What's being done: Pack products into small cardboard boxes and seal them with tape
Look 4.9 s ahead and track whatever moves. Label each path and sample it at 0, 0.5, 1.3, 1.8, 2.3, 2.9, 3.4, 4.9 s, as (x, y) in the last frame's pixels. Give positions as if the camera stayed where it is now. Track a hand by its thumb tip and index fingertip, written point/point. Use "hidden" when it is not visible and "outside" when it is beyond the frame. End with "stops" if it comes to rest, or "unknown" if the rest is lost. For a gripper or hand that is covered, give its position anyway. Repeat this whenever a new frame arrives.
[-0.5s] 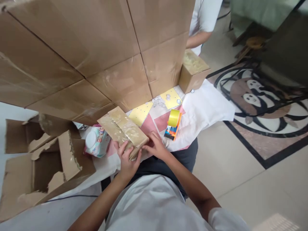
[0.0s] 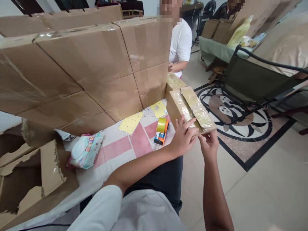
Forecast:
small cardboard box: (191, 112) (184, 98) (180, 91) stops
small cardboard box: (31, 183) (31, 183) (31, 183) (25, 184) (61, 173) (78, 173) (84, 167) (81, 162)
pack of wet wipes: (85, 151) (85, 151) (85, 151) (87, 156) (59, 179) (80, 176) (90, 162) hidden
tape dispenser with yellow tape: (161, 130) (161, 130) (161, 130) (161, 130) (161, 130) (161, 130) (161, 130) (141, 149)
left hand: (193, 135)/(196, 131) (189, 111)/(191, 107) (67, 198)/(63, 198) (45, 208)/(45, 200) (59, 203)/(57, 211) (59, 206)/(57, 211) (67, 200)/(61, 184) (128, 170)/(127, 157)
right hand: (197, 134)/(200, 130) (191, 112)/(194, 112) (108, 138)/(107, 134) (95, 150)/(82, 151) (50, 181)/(45, 144) (83, 171)/(64, 171) (102, 154)/(104, 138) (136, 155)/(138, 156)

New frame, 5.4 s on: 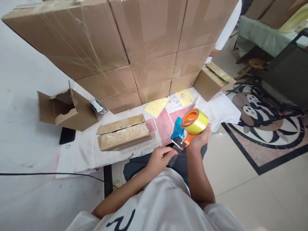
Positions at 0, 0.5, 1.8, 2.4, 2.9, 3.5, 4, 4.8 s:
small cardboard box: (123, 133) (123, 133) (116, 133) (124, 130) stops
tape dispenser with yellow tape: (190, 128) (186, 142) (180, 117) stops
left hand: (178, 151)/(180, 155) (165, 148)/(165, 141) (115, 146)/(98, 133) (129, 146)/(129, 135) (121, 141)/(119, 131) (121, 137)/(120, 129) stops
right hand: (208, 124)/(197, 124) (203, 129)/(188, 132) (123, 128)/(125, 131) (132, 114)/(129, 104) (191, 94)/(190, 92) (184, 94)/(183, 96) (191, 96)/(189, 96) (184, 96)/(182, 97)

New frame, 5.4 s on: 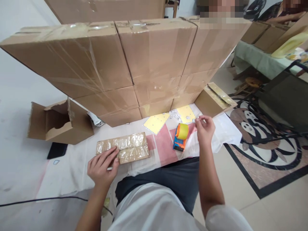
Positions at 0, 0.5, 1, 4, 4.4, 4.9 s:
small cardboard box: (123, 148) (124, 147) (125, 146) hidden (220, 108) (220, 108)
small cardboard box: (62, 123) (62, 123) (62, 123) (57, 134) (76, 177) (96, 173)
small white and green carton: (98, 121) (98, 121) (98, 121) (91, 127) (62, 162) (99, 172)
left hand: (116, 156)/(118, 150) (116, 156)/(118, 150) (117, 155)/(119, 150) (79, 150)/(67, 150) (79, 207)/(65, 212) (85, 202)/(71, 212)
right hand: (196, 120)/(198, 120) (152, 141)/(151, 141) (151, 146)/(148, 146) (80, 132)/(87, 130) (57, 179)/(42, 164) (102, 166)/(98, 169)

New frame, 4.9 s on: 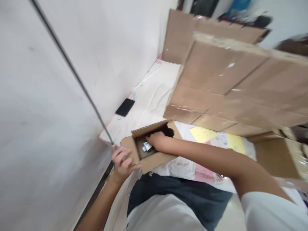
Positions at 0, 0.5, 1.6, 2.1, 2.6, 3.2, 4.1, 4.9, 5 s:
small cardboard box: (152, 146) (160, 142) (181, 152) (178, 151) (178, 151) (178, 151) (174, 146) (176, 142) (176, 142)
tape dispenser with yellow tape: (228, 161) (228, 161) (223, 171) (231, 189) (234, 227) (219, 155) stops
small white and green carton: (148, 146) (165, 145) hidden hidden hidden hidden hidden hidden hidden
left hand: (139, 162)/(131, 162) (142, 152)/(132, 138) (183, 158)/(184, 149) (227, 224)/outside (163, 178)/(164, 178) (191, 196)/(188, 184) (173, 151)/(174, 132) (170, 150)/(180, 145) (170, 150)/(180, 145)
right hand: (152, 143)/(147, 143) (185, 137)/(173, 134) (234, 177)/(229, 168) (270, 212)/(244, 205) outside/(250, 225) (219, 190)/(221, 170) (178, 135)/(178, 137) (236, 151)/(236, 151) (239, 150)/(239, 152)

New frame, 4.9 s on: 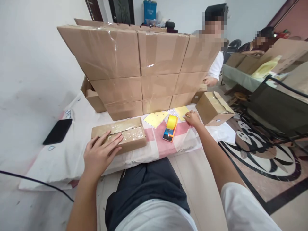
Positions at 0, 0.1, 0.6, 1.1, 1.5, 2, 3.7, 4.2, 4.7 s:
small cardboard box: (120, 135) (120, 135) (110, 140) (233, 144) (227, 129) (207, 102) (205, 100) (206, 99) (202, 94)
left hand: (119, 146)/(123, 136) (119, 146)/(124, 136) (102, 145)/(86, 137) (217, 141)/(211, 120) (221, 114)/(224, 110) (134, 145)/(134, 139) unknown
right hand: (185, 117)/(185, 117) (186, 115)/(186, 116) (140, 147)/(132, 141) (209, 170)/(212, 163) (212, 148)/(224, 143) (204, 113)/(211, 112) (204, 111)/(209, 112) (209, 107)/(217, 97) (203, 98)/(216, 90)

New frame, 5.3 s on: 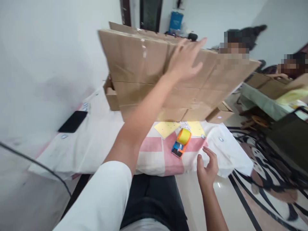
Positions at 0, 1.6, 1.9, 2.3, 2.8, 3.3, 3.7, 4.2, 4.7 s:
small cardboard box: (111, 94) (69, 79) (75, 88) (67, 123) (114, 143) (124, 142) (134, 137) (138, 135) (138, 135)
tape dispenser with yellow tape: (181, 142) (181, 142) (181, 142) (181, 142) (181, 142) (181, 142) (180, 139) (173, 158) (187, 170)
white plastic pouch: hidden (105, 78) outside (89, 124) (125, 138) (125, 138) hidden hidden hidden
left hand: (198, 65)/(202, 46) (86, 105)/(84, 107) (72, 100)/(77, 102) (67, 141)/(75, 141) (94, 143)/(90, 139) (107, 140)/(93, 124) (139, 144)/(137, 128) (173, 179)/(174, 186) (150, 178)/(150, 182)
right hand: (199, 155)/(201, 149) (95, 68)/(101, 63) outside (92, 120)/(80, 123) (152, 139)/(143, 127) (146, 131)/(151, 114) (182, 137)/(186, 133) (179, 174)/(173, 164) (203, 171)/(187, 164)

